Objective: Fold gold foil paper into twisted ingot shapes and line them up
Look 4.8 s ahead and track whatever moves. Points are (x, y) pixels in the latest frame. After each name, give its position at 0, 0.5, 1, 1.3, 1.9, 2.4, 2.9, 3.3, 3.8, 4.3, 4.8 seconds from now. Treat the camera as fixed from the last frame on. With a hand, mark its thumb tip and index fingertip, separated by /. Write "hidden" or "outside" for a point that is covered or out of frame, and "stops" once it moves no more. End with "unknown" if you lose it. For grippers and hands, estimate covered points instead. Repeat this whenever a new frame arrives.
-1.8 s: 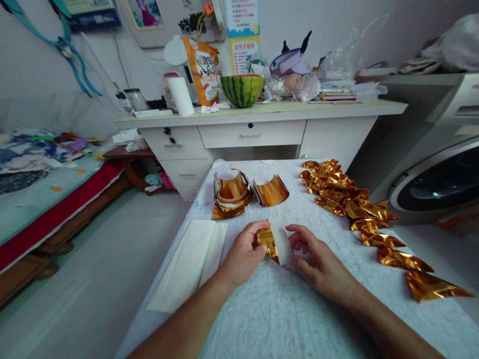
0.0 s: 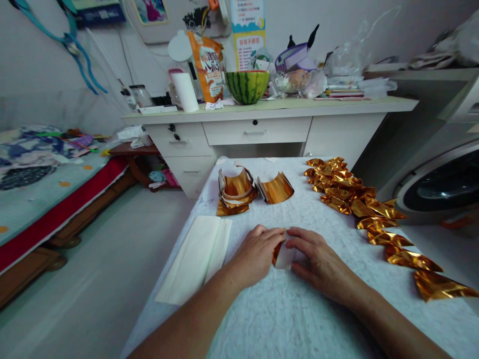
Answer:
left hand: (273, 249)/(291, 243) (274, 253)/(284, 253) (273, 257)/(277, 262) (270, 257)/(277, 262) (278, 264)/(277, 263) (276, 265)/(277, 262) (275, 264)/(276, 262) (277, 265)/(277, 261) stops
right hand: (297, 264)/(284, 249) (289, 264)/(283, 269) (284, 257)/(284, 261) (284, 256)/(285, 260) (282, 256)/(284, 261) (283, 255)/(286, 259) (284, 255)/(286, 259) (283, 255)/(286, 258) (284, 255)/(288, 256) (287, 256)/(286, 253) (302, 251)/(293, 228)

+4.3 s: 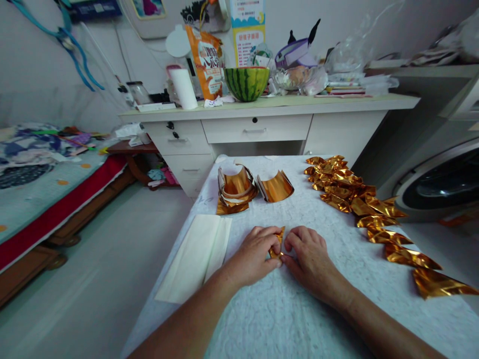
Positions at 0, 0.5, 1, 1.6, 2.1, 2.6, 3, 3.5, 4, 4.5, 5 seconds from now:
left hand: (276, 263)/(278, 258) (277, 263)/(279, 257) (277, 264)/(283, 250) (276, 261)/(283, 253) (273, 254)/(276, 253) (269, 246)/(277, 245) (269, 246)/(278, 247) (270, 248)/(278, 247) (269, 247)/(273, 246) (266, 245)/(271, 241) (266, 248)/(271, 242)
right hand: (287, 254)/(285, 252) (302, 249)/(293, 227) (295, 237)/(294, 228) (299, 234)/(297, 235) (310, 243)/(295, 225) (317, 253)/(293, 237) (307, 250)/(292, 237) (299, 258)/(290, 246) (295, 240)/(292, 241) (293, 240)/(291, 241) (296, 244)/(295, 242)

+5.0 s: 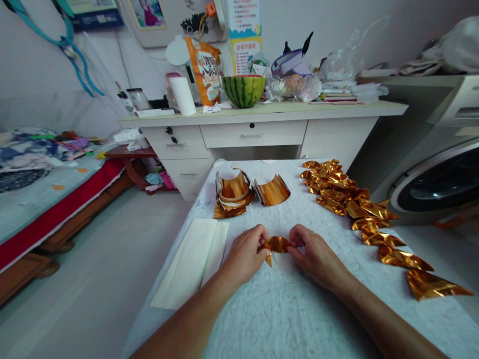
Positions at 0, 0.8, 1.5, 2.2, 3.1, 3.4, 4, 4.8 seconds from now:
left hand: (263, 252)/(268, 245) (265, 234)/(274, 234) (271, 244)/(279, 247) (275, 267)/(282, 257) (281, 272)/(282, 257) (282, 268)/(282, 258) (283, 273)/(283, 260) (284, 260)/(284, 262)
right hand: (292, 247)/(291, 245) (290, 244)/(287, 245) (293, 250)/(287, 256) (298, 274)/(285, 259) (295, 269)/(282, 259) (299, 267)/(285, 261) (298, 267)/(290, 266) (292, 255)/(290, 257)

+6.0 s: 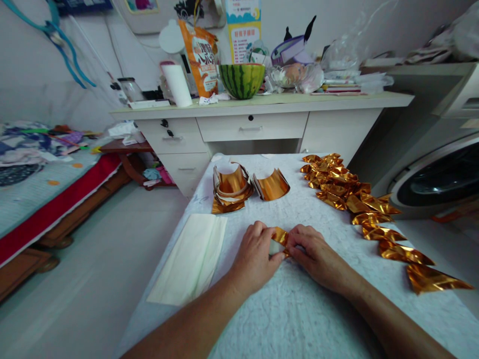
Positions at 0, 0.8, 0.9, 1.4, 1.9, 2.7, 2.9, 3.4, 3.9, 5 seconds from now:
left hand: (281, 255)/(280, 237) (281, 258)/(279, 240) (281, 259)/(280, 240) (281, 254)/(278, 238) (281, 253)/(278, 238) (279, 250)/(278, 237) (278, 252)/(277, 239) (281, 256)/(280, 256) (279, 254)/(280, 258) (279, 256)/(284, 252)

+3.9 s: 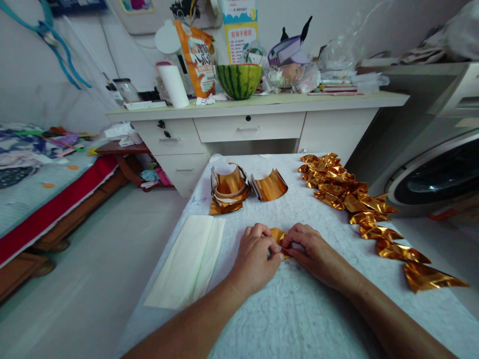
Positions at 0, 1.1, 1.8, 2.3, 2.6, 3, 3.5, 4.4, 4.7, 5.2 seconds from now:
left hand: (277, 255)/(278, 258) (277, 257)/(282, 253) (273, 258)/(281, 252) (273, 259)/(281, 253) (260, 251)/(275, 244) (259, 239)/(266, 237) (263, 243)/(271, 244) (258, 252)/(273, 242) (268, 248)/(274, 250) (271, 247)/(274, 251)
right hand: (286, 248)/(284, 252) (285, 251)/(284, 252) (294, 252)/(284, 252) (301, 260)/(284, 252) (291, 259)/(284, 252) (289, 249)/(288, 252) (290, 260)/(283, 258) (294, 253)/(288, 255) (301, 251)/(291, 251) (294, 245)/(292, 254)

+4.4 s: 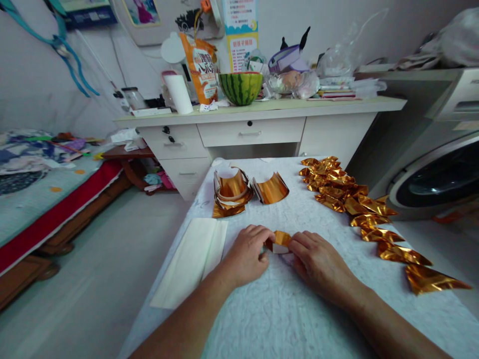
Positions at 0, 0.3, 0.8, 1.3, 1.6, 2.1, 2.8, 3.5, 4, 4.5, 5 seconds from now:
left hand: (261, 254)/(276, 244) (270, 250)/(276, 252) (273, 249)/(276, 253) (274, 249)/(272, 254) (273, 247)/(271, 252) (272, 247)/(270, 248) (269, 244)/(270, 244) (268, 245)/(270, 244) (271, 243)/(277, 238) (279, 244)/(278, 251) (273, 244)/(277, 235)
right hand: (296, 255)/(290, 257) (303, 253)/(293, 253) (296, 247)/(294, 256) (297, 246)/(296, 255) (296, 245)/(294, 252) (293, 242)/(294, 249) (294, 242)/(293, 247) (293, 241)/(291, 242) (295, 237)/(296, 245) (293, 238)/(292, 243) (291, 239)/(290, 247)

